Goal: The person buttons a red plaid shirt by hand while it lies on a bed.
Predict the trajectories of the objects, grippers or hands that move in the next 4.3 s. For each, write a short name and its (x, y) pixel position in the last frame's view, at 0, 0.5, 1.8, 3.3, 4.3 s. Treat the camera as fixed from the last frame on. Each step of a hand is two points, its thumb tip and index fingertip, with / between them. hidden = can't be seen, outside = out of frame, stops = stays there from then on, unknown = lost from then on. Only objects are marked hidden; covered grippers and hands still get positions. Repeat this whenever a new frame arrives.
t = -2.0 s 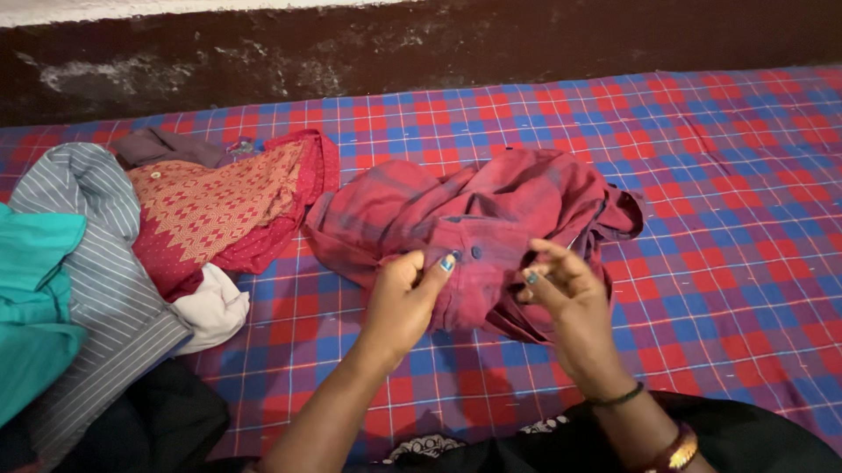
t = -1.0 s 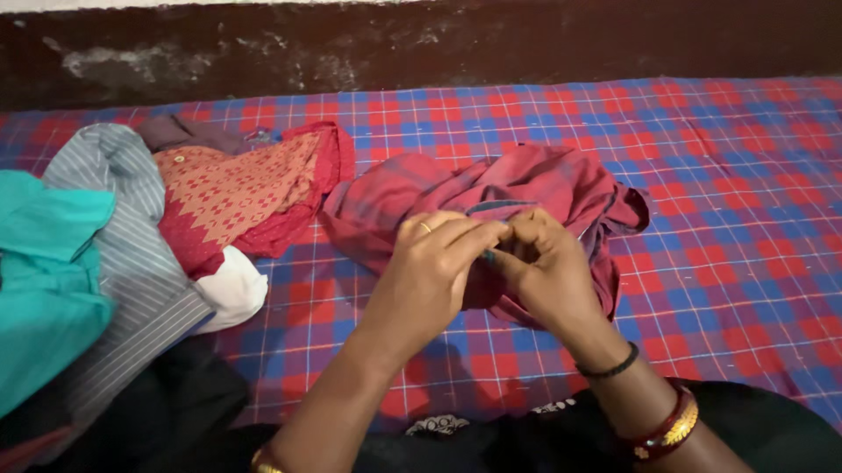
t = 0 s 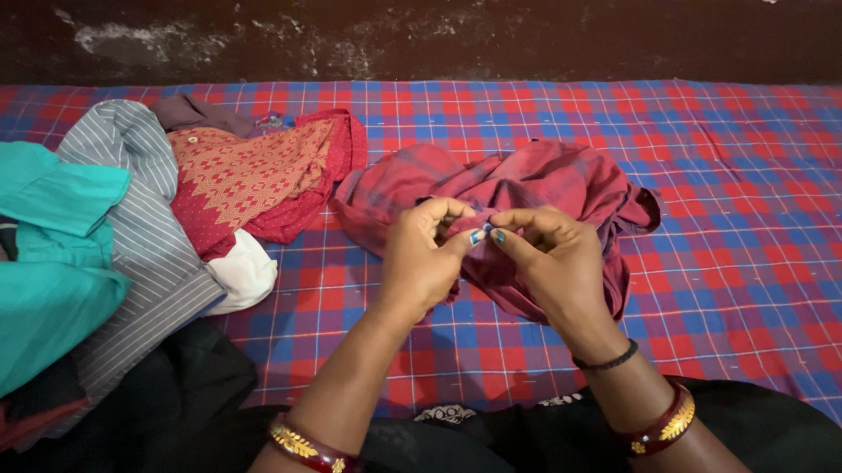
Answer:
left hand: (475, 233)/(473, 217) (472, 233)/(476, 216) (487, 235)/(492, 227) (429, 204)/(436, 211) (484, 273)/(452, 188)
right hand: (498, 235)/(497, 218) (493, 235)/(495, 223) (505, 236)/(506, 239) (487, 249)/(485, 251) (608, 219)/(587, 194)

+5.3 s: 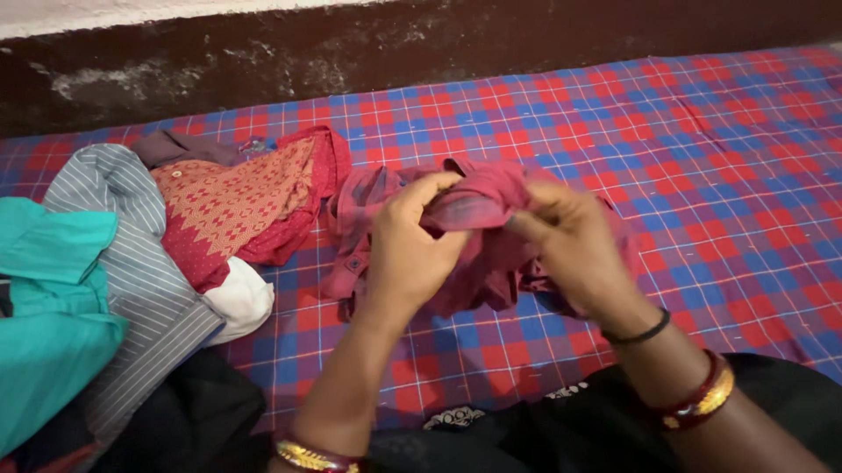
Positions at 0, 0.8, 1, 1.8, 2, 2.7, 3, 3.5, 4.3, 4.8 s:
left hand: (465, 220)/(460, 182) (417, 210)/(441, 208) (418, 204)/(440, 198) (511, 278)/(503, 239) (496, 260)/(495, 230) (483, 231)/(482, 225) (490, 233)/(487, 222) (476, 227)/(478, 184) (489, 238)/(491, 228) (488, 221)/(482, 211)
right hand: (500, 219)/(489, 189) (503, 272)/(500, 225) (521, 252)/(519, 209) (534, 238)/(534, 245) (532, 249)/(523, 239) (530, 236)/(523, 231) (528, 246)/(530, 193) (509, 239)/(503, 224) (513, 227)/(515, 216) (513, 222)/(528, 222)

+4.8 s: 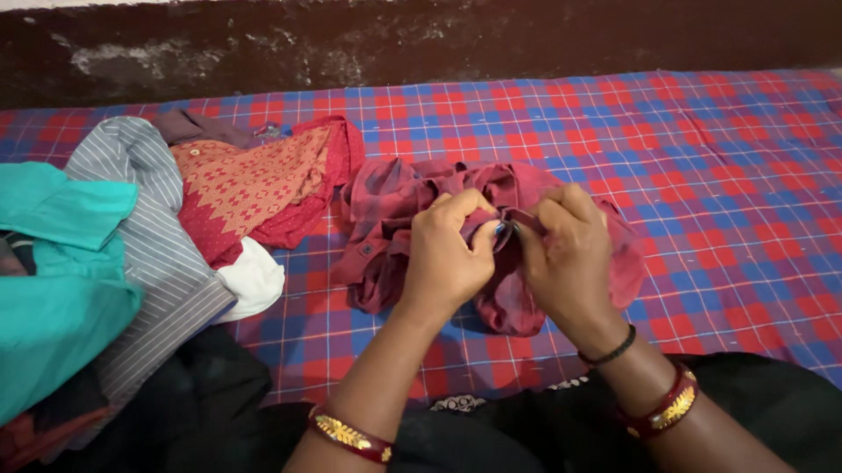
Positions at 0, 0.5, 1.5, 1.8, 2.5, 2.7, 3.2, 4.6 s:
red plaid shirt: (492, 230) (492, 233) (491, 239) (484, 234) (519, 227) (517, 237) (497, 227) (584, 187)
left hand: (493, 221)/(489, 210) (493, 233)/(511, 209) (474, 194)/(478, 189) (429, 177)/(438, 168) (402, 256)/(361, 207) (407, 267)/(364, 221) (346, 177)/(340, 154) (393, 174)/(396, 156)
right hand: (518, 222)/(533, 223) (516, 233)/(515, 220) (547, 232)/(544, 225) (521, 256)/(521, 245) (749, 171)/(767, 155) (674, 194)/(693, 183) (569, 283)/(578, 234) (677, 99)/(669, 87)

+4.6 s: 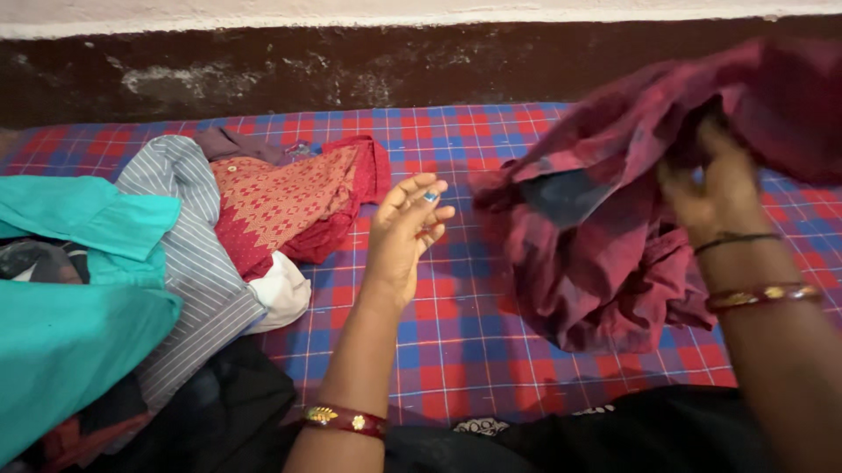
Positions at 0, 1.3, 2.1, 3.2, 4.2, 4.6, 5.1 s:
red plaid shirt: (612, 210) (619, 251) (600, 199) outside (686, 18) (526, 205) (525, 275)
left hand: (428, 196)/(430, 178) (547, 129)/(548, 118) (501, 132)/(504, 85) unknown
right hand: (709, 127)/(700, 114) (628, 150)/(616, 138) (783, 60)/(772, 40) outside outside outside/(722, 1) (679, 108)/(659, 131)

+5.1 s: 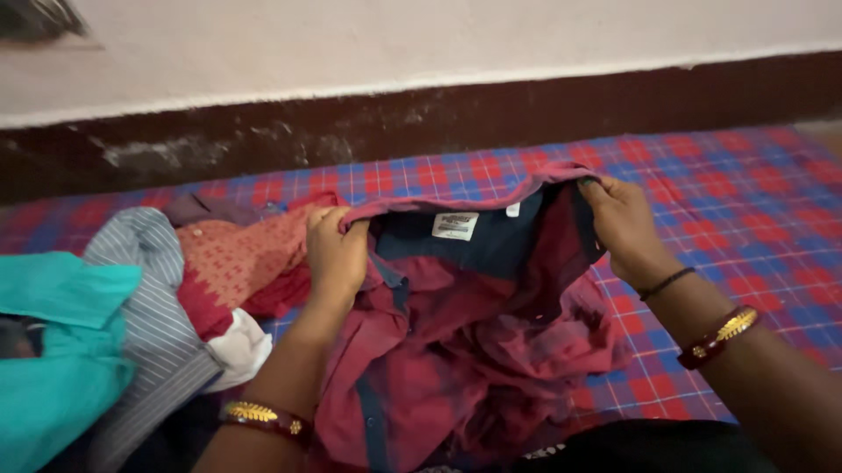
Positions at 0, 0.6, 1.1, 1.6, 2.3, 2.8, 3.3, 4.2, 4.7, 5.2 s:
red plaid shirt: (467, 335) (463, 349) (472, 406) (431, 290) (433, 317) (445, 343) (438, 340) (436, 330) (434, 328) (447, 352)
left hand: (364, 215)/(357, 213) (365, 255)/(363, 229) (415, 378)/(429, 366) (414, 134)/(371, 109) (411, 339)/(412, 327) (430, 333)/(435, 335) (409, 266)/(415, 237) (401, 265)/(406, 255) (415, 242)/(414, 216) (430, 265)/(433, 246)
right hand: (586, 181)/(574, 200) (532, 238)/(538, 235) (509, 385)/(495, 374) (526, 146)/(529, 132) (483, 333)/(486, 305) (504, 345)/(493, 344) (515, 260)/(513, 263) (470, 247)/(456, 235) (475, 229)/(473, 219) (477, 275)/(471, 263)

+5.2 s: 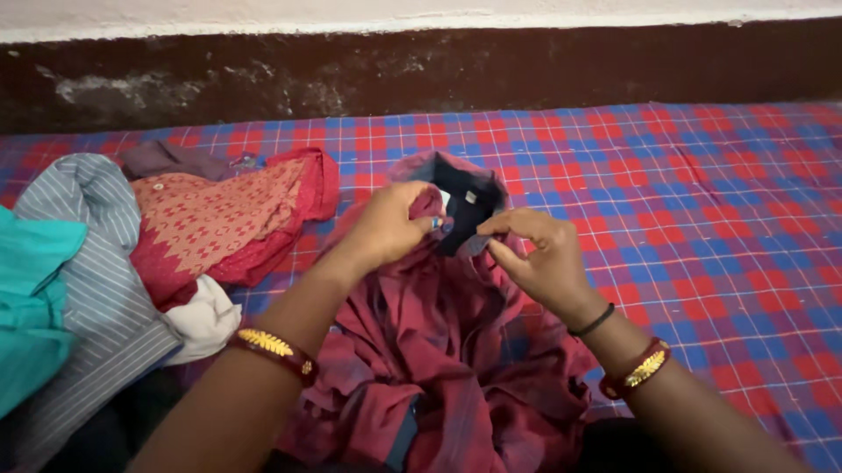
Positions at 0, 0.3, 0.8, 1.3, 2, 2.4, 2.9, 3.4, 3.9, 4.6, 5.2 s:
red plaid shirt: (447, 328) (448, 332) (446, 351) (445, 340) (439, 356) (442, 357) (445, 357) (445, 355) (446, 354) (446, 353) (446, 334)
left hand: (433, 224)/(437, 200) (468, 229)/(461, 213) (457, 252)/(447, 237) (470, 256)/(460, 244) (474, 275)/(472, 252) (495, 297)/(491, 250) (487, 284)/(488, 244) (488, 285)/(485, 241) (481, 287)/(467, 243) (418, 281)/(432, 276) (445, 271)/(437, 241)
right hand: (491, 241)/(486, 226) (500, 246)/(495, 232) (487, 261)/(483, 247) (487, 274)/(483, 262) (494, 281)/(489, 269) (506, 286)/(503, 277) (503, 291)/(503, 280) (507, 288)/(506, 266) (500, 285)/(498, 267) (514, 311)/(503, 294) (487, 285)/(498, 258)

